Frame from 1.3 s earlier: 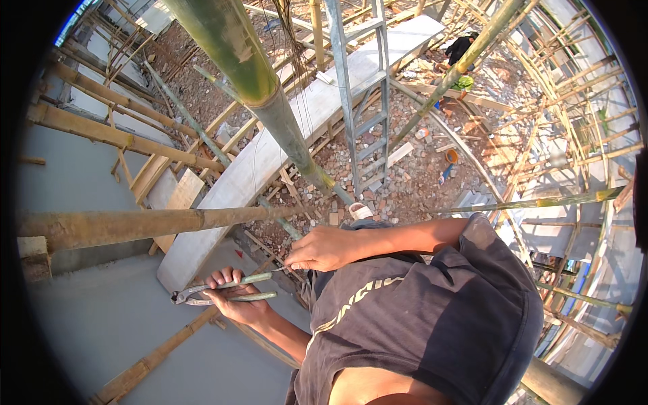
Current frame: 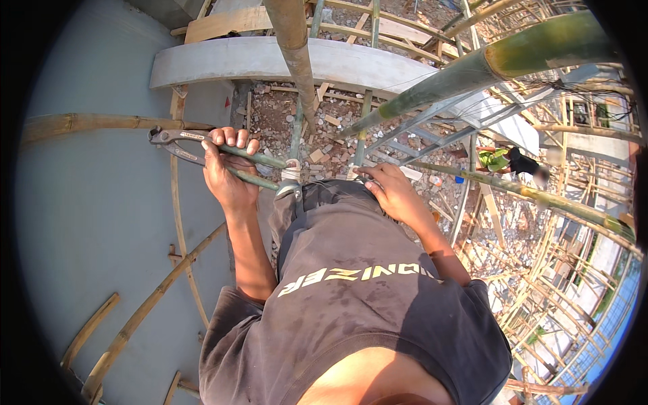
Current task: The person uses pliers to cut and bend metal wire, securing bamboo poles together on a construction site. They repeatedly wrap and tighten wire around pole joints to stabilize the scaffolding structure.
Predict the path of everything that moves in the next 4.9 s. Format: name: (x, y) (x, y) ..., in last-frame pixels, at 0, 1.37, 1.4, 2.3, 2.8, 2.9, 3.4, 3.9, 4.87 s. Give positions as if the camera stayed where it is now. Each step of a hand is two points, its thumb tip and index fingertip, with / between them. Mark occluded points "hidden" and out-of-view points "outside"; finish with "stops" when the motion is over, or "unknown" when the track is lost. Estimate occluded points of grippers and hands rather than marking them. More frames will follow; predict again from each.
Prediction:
green-handled pincer pliers: (215, 154) (141, 178) (138, 179) hidden hidden hidden hidden hidden hidden
thin metal tie wire: (339, 175) (232, 173) (235, 166) hidden hidden hidden hidden hidden hidden
left hand: (201, 142)/(219, 142) (135, 170)/(147, 169) (132, 170)/(142, 169) unknown
right hand: (369, 184)/(365, 173) (288, 179)/(284, 173) (294, 167)/(290, 161) unknown

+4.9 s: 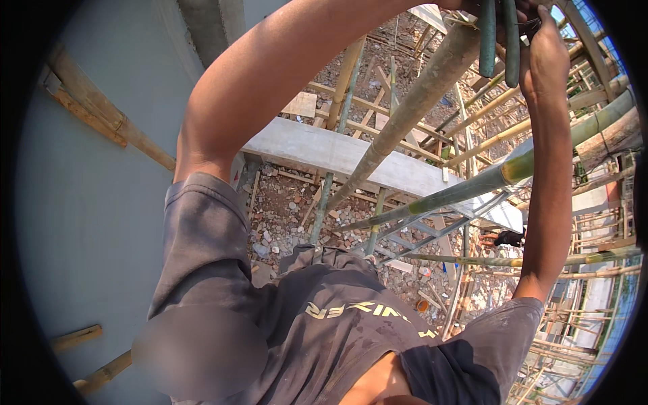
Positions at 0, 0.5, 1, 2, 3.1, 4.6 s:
green-handled pincer pliers: (499, 18) (370, 82) (280, 149) outside outside (481, 25)
thin metal tie wire: hidden hidden hidden (553, 72) (541, 20) (481, 48)

